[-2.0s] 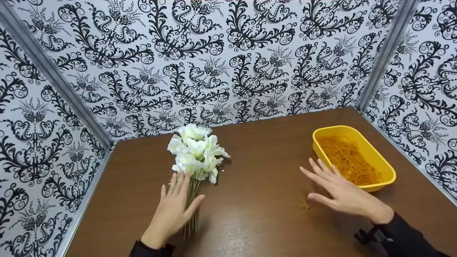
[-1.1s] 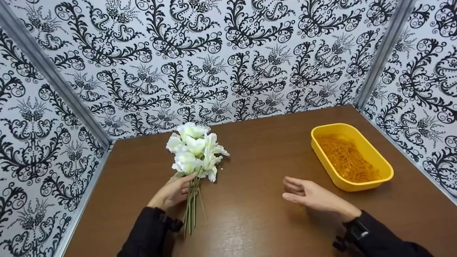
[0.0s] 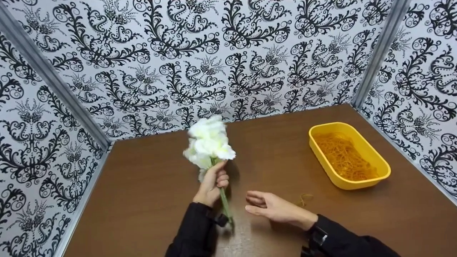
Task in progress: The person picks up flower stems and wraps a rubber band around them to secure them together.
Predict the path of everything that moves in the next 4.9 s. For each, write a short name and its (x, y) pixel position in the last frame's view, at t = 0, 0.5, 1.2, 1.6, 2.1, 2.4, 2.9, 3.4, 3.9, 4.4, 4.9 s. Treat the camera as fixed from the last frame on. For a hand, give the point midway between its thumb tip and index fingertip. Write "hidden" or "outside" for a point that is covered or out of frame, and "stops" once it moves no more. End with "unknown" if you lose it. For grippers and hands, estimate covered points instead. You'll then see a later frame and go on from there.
bunch of white flowers: (211, 151) (210, 151) (211, 150) (208, 152) (207, 154) (207, 153) (205, 153) (203, 153) (198, 152) stops
right hand: (248, 201) (242, 200) (252, 194) (254, 195) (253, 198) (252, 198) (251, 200) (254, 200) (295, 194) (303, 204) (299, 201)

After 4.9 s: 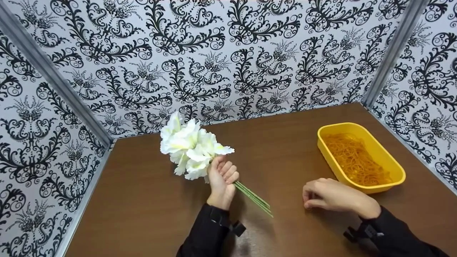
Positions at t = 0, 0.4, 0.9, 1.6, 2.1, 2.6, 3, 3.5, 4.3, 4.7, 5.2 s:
bunch of white flowers: (201, 154) (202, 155) (201, 154) (204, 155) (206, 155) (210, 155) (215, 155) (222, 153) (199, 155) (189, 159) (184, 159)
orange rubber band: (306, 209) (294, 211) (281, 212) (275, 209) (274, 205) (267, 200) (264, 200) (261, 191) (254, 191) (249, 189) (247, 199)
left hand: (222, 165) (223, 165) (222, 166) (225, 167) (228, 167) (231, 168) (236, 170) (240, 171) (222, 165) (214, 165) (211, 166)
right hand: (307, 207) (298, 203) (283, 207) (278, 200) (277, 197) (275, 197) (271, 195) (274, 187) (264, 193) (253, 220) (257, 224)

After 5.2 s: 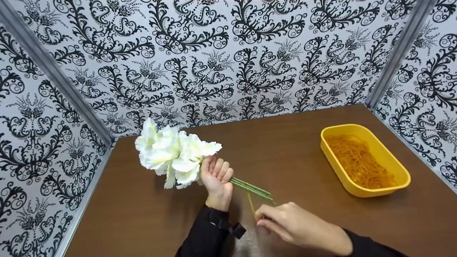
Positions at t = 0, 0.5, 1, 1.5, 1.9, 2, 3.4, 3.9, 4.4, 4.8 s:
bunch of white flowers: (186, 158) (196, 156) (208, 154) (206, 154) (198, 156) (195, 156) (196, 154) (207, 153) (199, 156) (190, 157)
orange rubber band: (251, 201) (267, 189) (272, 188) (264, 204) (260, 202) (257, 201) (271, 192) (270, 194) (262, 202) (255, 198)
left hand: (213, 166) (220, 166) (233, 169) (231, 170) (224, 169) (221, 168) (227, 169) (232, 171) (227, 171) (218, 168)
right hand: (260, 226) (284, 189) (285, 172) (264, 196) (253, 225) (252, 231) (287, 181) (277, 178) (258, 209) (248, 226)

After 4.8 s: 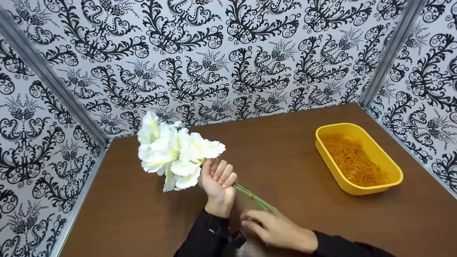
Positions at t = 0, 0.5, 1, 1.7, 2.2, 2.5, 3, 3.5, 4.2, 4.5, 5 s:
bunch of white flowers: (185, 158) (175, 157) (186, 154) (199, 153) (185, 157) (178, 159) (164, 159) (160, 157) (161, 158) (168, 157) (193, 156)
orange rubber band: (251, 197) (244, 198) (253, 196) (262, 196) (253, 199) (250, 196) (246, 196) (242, 185) (241, 184) (243, 187) (259, 200)
left hand: (214, 168) (206, 166) (216, 167) (224, 169) (215, 169) (209, 169) (199, 167) (195, 166) (193, 164) (198, 164) (219, 169)
right hand: (244, 226) (248, 232) (267, 203) (267, 185) (251, 211) (248, 214) (253, 218) (267, 197) (269, 193) (268, 194) (263, 198)

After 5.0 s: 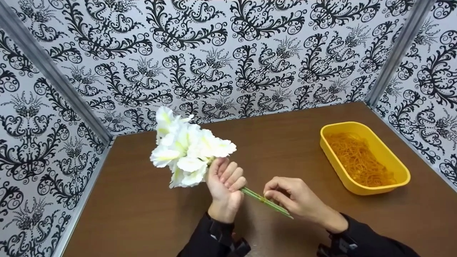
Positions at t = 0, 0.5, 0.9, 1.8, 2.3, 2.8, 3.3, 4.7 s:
bunch of white flowers: (196, 155) (183, 157) (199, 154) (199, 154) (210, 149) (228, 143) (259, 135) (288, 150)
orange rubber band: (263, 199) (253, 190) (264, 201) (260, 203) (258, 207) (261, 214) (275, 199) (300, 200)
left hand: (222, 168) (213, 164) (225, 168) (225, 167) (231, 167) (246, 167) (277, 172) (296, 188)
right hand: (267, 197) (274, 197) (271, 200) (262, 211) (260, 214) (265, 224) (275, 210) (299, 200)

